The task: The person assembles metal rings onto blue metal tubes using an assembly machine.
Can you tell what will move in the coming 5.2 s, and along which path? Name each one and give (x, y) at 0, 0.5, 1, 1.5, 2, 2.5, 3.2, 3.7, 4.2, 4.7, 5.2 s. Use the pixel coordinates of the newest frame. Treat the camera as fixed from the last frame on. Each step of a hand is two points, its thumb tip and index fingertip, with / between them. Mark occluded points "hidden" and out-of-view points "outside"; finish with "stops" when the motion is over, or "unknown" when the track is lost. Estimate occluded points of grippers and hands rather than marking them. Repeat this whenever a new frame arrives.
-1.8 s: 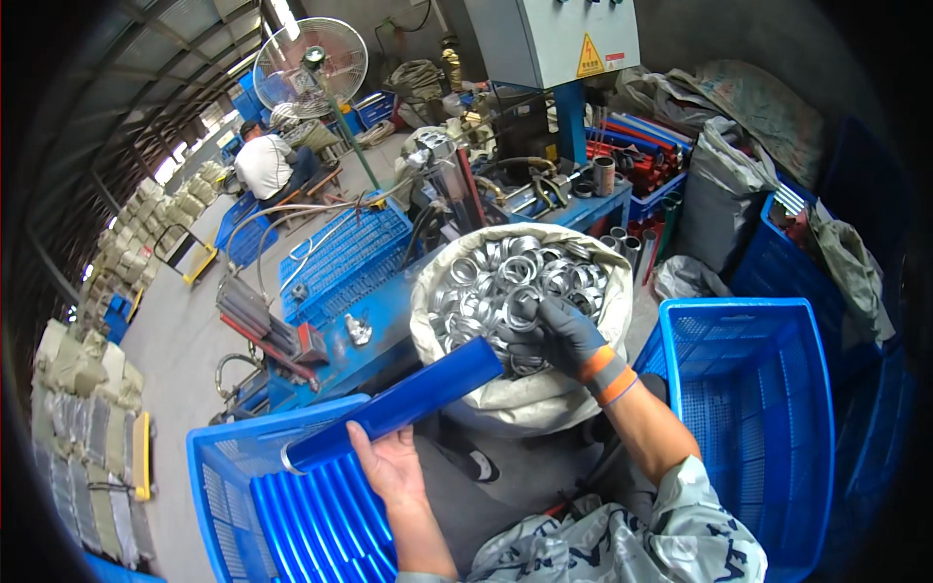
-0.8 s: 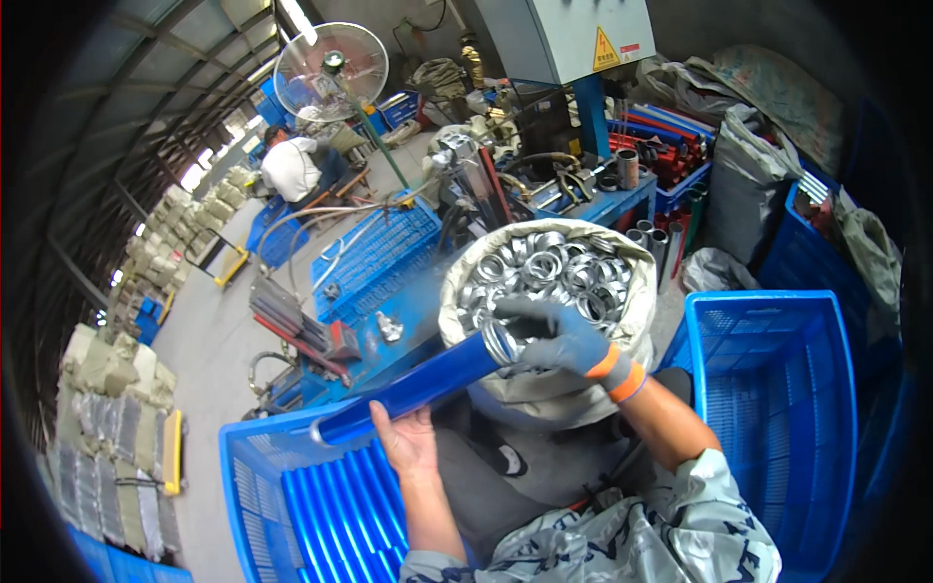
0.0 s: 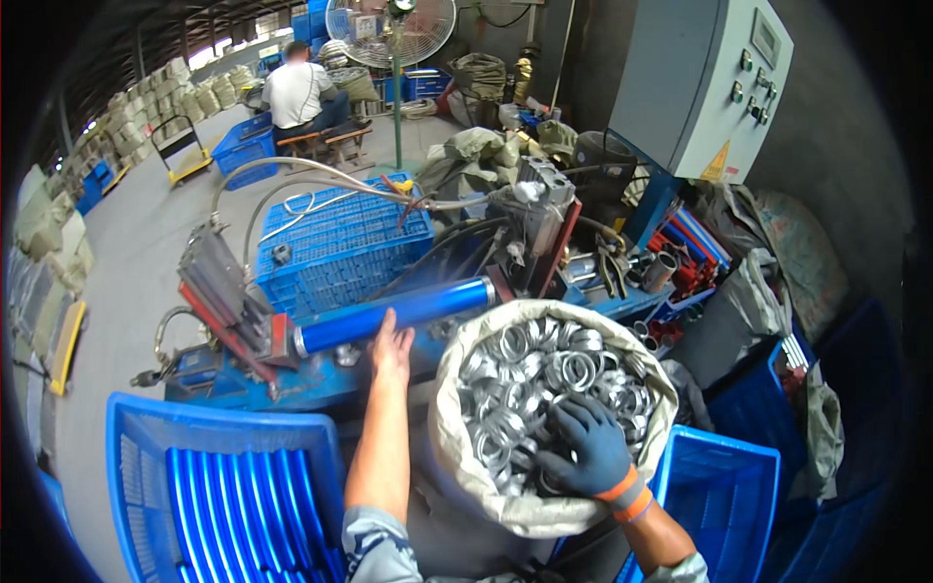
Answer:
blue metal tube: hidden hidden hidden hidden hidden hidden hidden hidden (269, 520) (419, 496) (449, 545)
white sack of metal rings: (554, 412) (554, 412) (557, 418) (555, 447) (545, 438) (545, 434) (521, 445) (551, 437) stops
silver metal ring: hidden hidden hidden hidden hidden hidden hidden hidden hidden (572, 465) (600, 508)
left hand: (393, 312)/(391, 314) (384, 316)/(383, 323) (519, 342)/(508, 319) (521, 383)/(516, 360) (506, 376)/(497, 347) (503, 353)/(499, 336) (476, 369)/(468, 349) (323, 525)/(299, 523) (303, 551)/(275, 544) (372, 530)/(364, 489) (401, 574)/(414, 535)
right hand: (545, 459)/(559, 411) (532, 448)/(539, 399) (620, 355)/(627, 332) (632, 392)/(640, 368) (621, 381)/(624, 359) (624, 380)/(626, 359) (562, 431)/(570, 380) (620, 395)/(607, 375) (591, 470)/(601, 454) (607, 455)/(573, 447) (600, 547)/(602, 449)

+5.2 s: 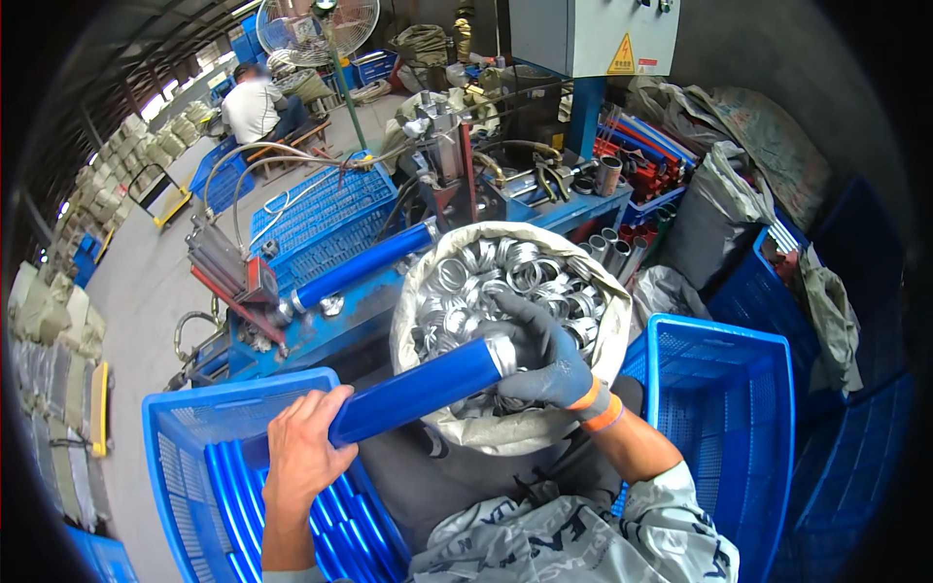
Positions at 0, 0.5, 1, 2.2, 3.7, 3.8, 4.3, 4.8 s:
blue metal tube: (364, 264) (364, 264) (364, 264) (364, 264) (320, 108) (461, 60) (725, 193) (713, 445)
blue metal tube: (382, 407) (377, 413) (369, 430) (335, 395) (270, 330) (318, 262) (356, 269) (364, 264)
silver metal ring: (433, 230) (433, 230) (433, 230) (433, 230) hidden hidden (675, 343) hidden
silver metal ring: (500, 354) (480, 354) (431, 364) (205, 445) (174, 383) (226, 311) (288, 309) hidden
silver metal ring: hidden hidden hidden (466, 336) (365, 262) (421, 211) (428, 234) hidden
left hand: (349, 441)/(347, 391) (358, 446)/(354, 403) (390, 462)/(349, 418) (301, 410)/(308, 378) (241, 356)/(252, 333) (308, 267)/(307, 264) (352, 259)/(361, 273) (347, 279)/(368, 287)
right hand: (505, 393)/(496, 301) (489, 393)/(472, 325) (444, 298)/(442, 258) (473, 360)/(457, 302) (382, 169)/(372, 129) (456, 159)/(457, 119) (672, 294)/(679, 255) (685, 485)/(697, 480)

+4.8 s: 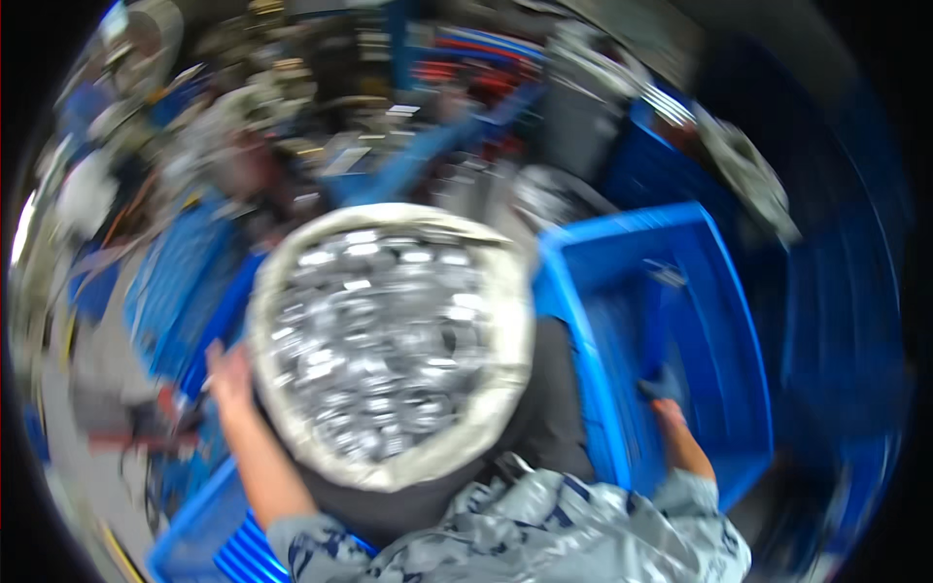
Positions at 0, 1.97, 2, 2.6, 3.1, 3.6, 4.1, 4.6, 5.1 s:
blue metal tube: hidden hidden hidden (356, 544) (349, 553) (356, 551) (304, 555) (292, 571) (291, 522)
silver metal ring: hidden hidden hidden (454, 359) (457, 410) (447, 417) (295, 469) hidden outside
silver metal ring: hidden hidden hidden hidden hidden hidden hidden (414, 373) (411, 438)
left hand: (207, 348)/(231, 342) (425, 576)/(406, 576) (414, 576)/(396, 575) (384, 526)/(340, 491) (388, 533)/(347, 484) (398, 533)/(361, 483) (344, 563)/(264, 531) outside outside/(229, 564)
right hand: (650, 382)/(659, 371) (469, 358)/(432, 336) (470, 357)/(439, 338) (482, 339)/(441, 330) (476, 448)/(421, 363) (480, 455)/(414, 372) (423, 352)/(385, 289) (419, 352)/(409, 343) (432, 469)/(387, 414)

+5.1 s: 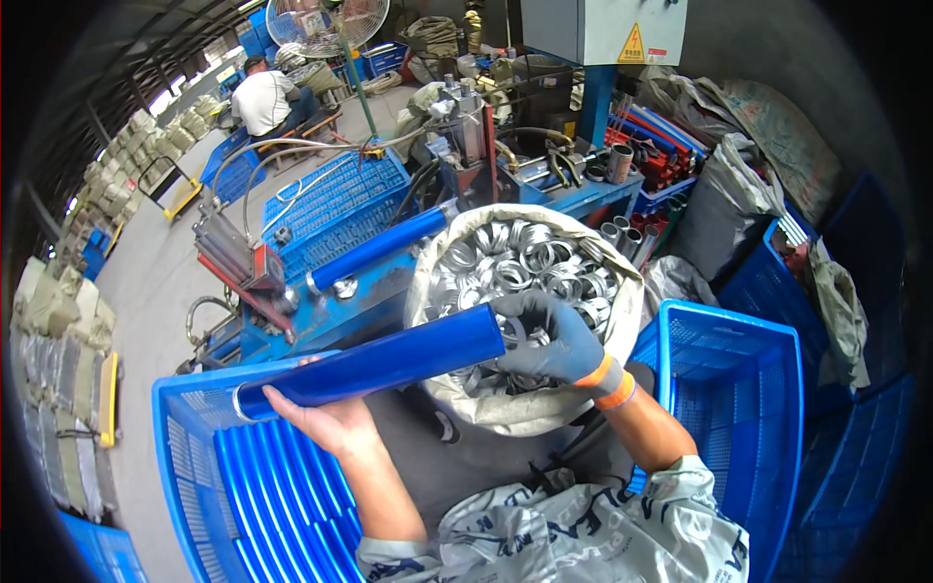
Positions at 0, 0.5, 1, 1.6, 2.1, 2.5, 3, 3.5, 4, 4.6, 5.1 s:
blue metal tube: (378, 248) (378, 248) (378, 248) (371, 252) (328, 153) (660, 81) (790, 248) (666, 448) (633, 431) hidden hidden
blue metal tube: (372, 367) (374, 372) (337, 345) (265, 367) (242, 380) (331, 230) (349, 236) (370, 248) stops
silver metal ring: (311, 284) (311, 284) (311, 284) (309, 283) (226, 140) hidden hidden hidden (640, 383) hidden hidden
silver metal ring: (446, 214) (446, 214) (446, 214) (497, 209) (548, 205) (594, 203) (734, 332) hidden hidden hidden hidden
silver metal ring: (239, 404) (226, 409) (221, 382) (188, 397) (157, 408) (274, 266) (289, 274) hidden hidden hidden (303, 288)
silver metal ring: (510, 329) (510, 331) (461, 308) (311, 309) (251, 289) (434, 200) (435, 211) hidden hidden hidden hidden
left hand: (268, 387)/(295, 362) (269, 392)/(296, 367) (273, 377)/(297, 348) (252, 411)/(267, 390) (220, 430)/(230, 403) (348, 236)/(353, 242) (350, 244)/(362, 256) (347, 296)/(352, 302) (323, 405)/(318, 409) (367, 492)/(352, 492) (399, 551)/(371, 549)
right hand: (510, 359)/(505, 307) (519, 357)/(503, 297) (470, 312)/(458, 284) (374, 235)/(368, 232) (351, 184)/(333, 156) (565, 161)/(567, 119) (736, 306)/(748, 287) (655, 475)/(666, 472) (632, 466)/(645, 464) (661, 414)/(661, 412) (639, 313)/(631, 286)

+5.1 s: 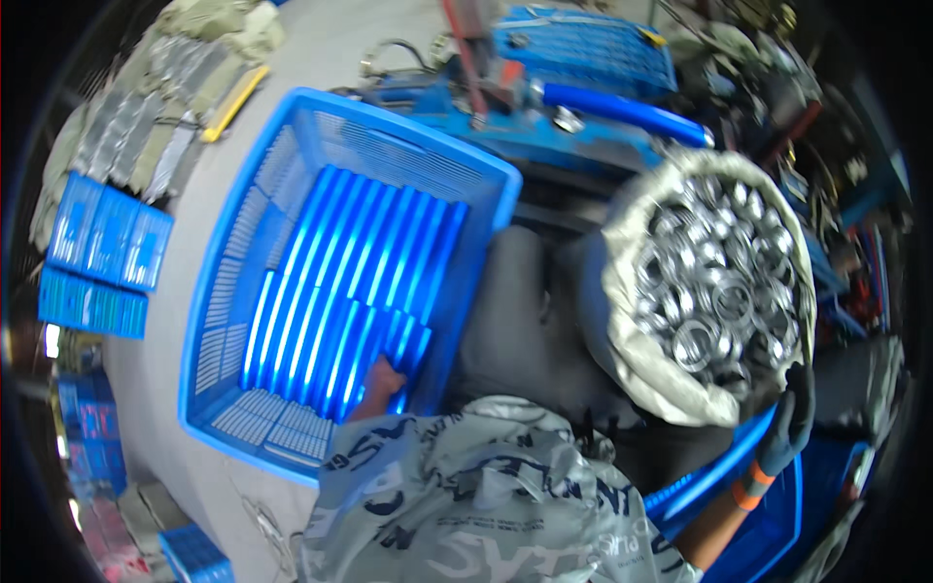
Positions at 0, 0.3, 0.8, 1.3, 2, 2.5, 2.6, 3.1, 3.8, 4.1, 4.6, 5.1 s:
blue metal tube: (627, 111) (627, 111) (627, 111) (627, 111) (627, 111) (627, 111) (627, 111) (627, 111) (621, 97) (611, 106) outside hidden
blue metal tube: hidden (387, 357) (522, 179) (680, 286) (656, 269) (574, 189) (627, 207) (617, 208) (493, 139) (397, 181) (458, 74) (619, 98)
silver metal ring: (536, 93) (536, 93) (536, 93) (536, 93) (536, 93) (536, 93) (536, 93) (536, 93) (536, 71) (528, 88) hidden hidden
silver metal ring: hidden hidden (788, 131) (788, 131) (788, 131) (788, 131) (788, 131) (788, 131) (711, 124) (697, 124) (760, 193) (840, 353)
silver metal ring: hidden hidden (756, 293) (755, 329) (741, 297) (312, 132) (373, 147) (366, 159) (347, 166) (287, 210) (307, 114) (519, 93)
silver metal ring: hidden hidden hidden hidden hidden (731, 251) (732, 278) (710, 277) (619, 160) (513, 172) (604, 109) (702, 148)
left hand: (402, 381)/(380, 360) (404, 370)/(385, 353) (493, 227)/(488, 167) (588, 290)/(632, 236) (588, 287)/(619, 225) (450, 168)/(505, 148) (495, 178)/(544, 164) (516, 190)/(555, 173) (417, 167)/(459, 154) (357, 214)/(389, 200) (410, 121)/(434, 111) (611, 96)/(608, 107)
right hand: (790, 400)/(806, 372) (717, 355)/(735, 307) (761, 317)/(754, 304) (767, 370)/(770, 293) (757, 314)/(772, 257) (758, 278)/(750, 265) (768, 304)/(762, 275) (746, 314)/(764, 262) (686, 93)/(683, 82) (642, 109)/(635, 101) (695, 37)/(706, 1) (887, 377)/(903, 349)

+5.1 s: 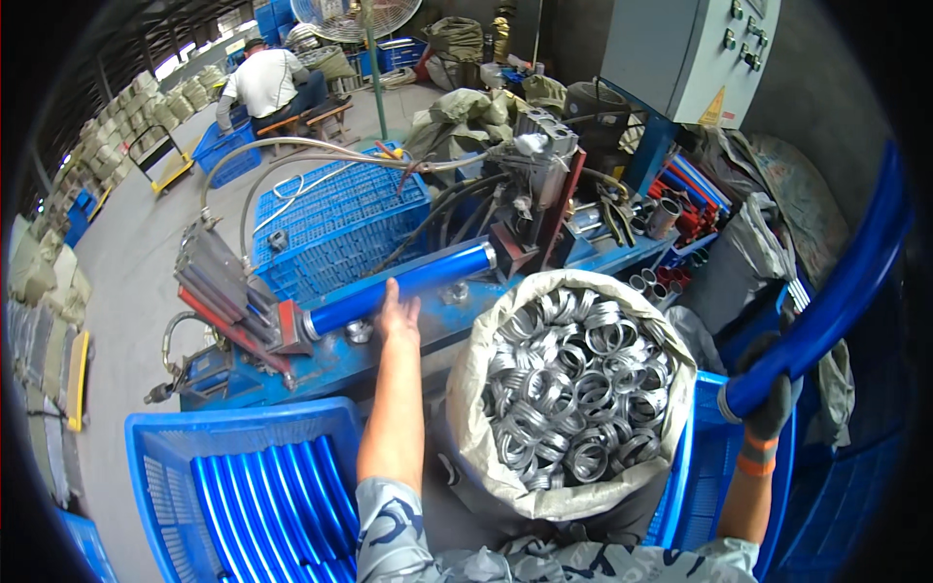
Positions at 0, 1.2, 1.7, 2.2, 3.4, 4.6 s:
blue metal tube: (838, 299) (626, 474) (619, 472) hidden hidden hidden
blue metal tube: (399, 287) hidden hidden (421, 304) stops
blue metal tube: hidden hidden hidden hidden (366, 495) (501, 497)
silver metal ring: (729, 402) (623, 521) (615, 520) hidden hidden hidden
silver metal ring: (490, 255) hidden hidden hidden (516, 279) (516, 279)
left hand: (389, 280)/(390, 287) (300, 452)/(306, 447) (348, 546)/(337, 537) outside (388, 535)/(343, 511) (487, 529)/(471, 495)
right hand: (781, 376)/(781, 317) (627, 520)/(638, 518) (629, 510)/(641, 498) (703, 431)/(706, 426) (629, 429)/(633, 408) (633, 431)/(625, 415)

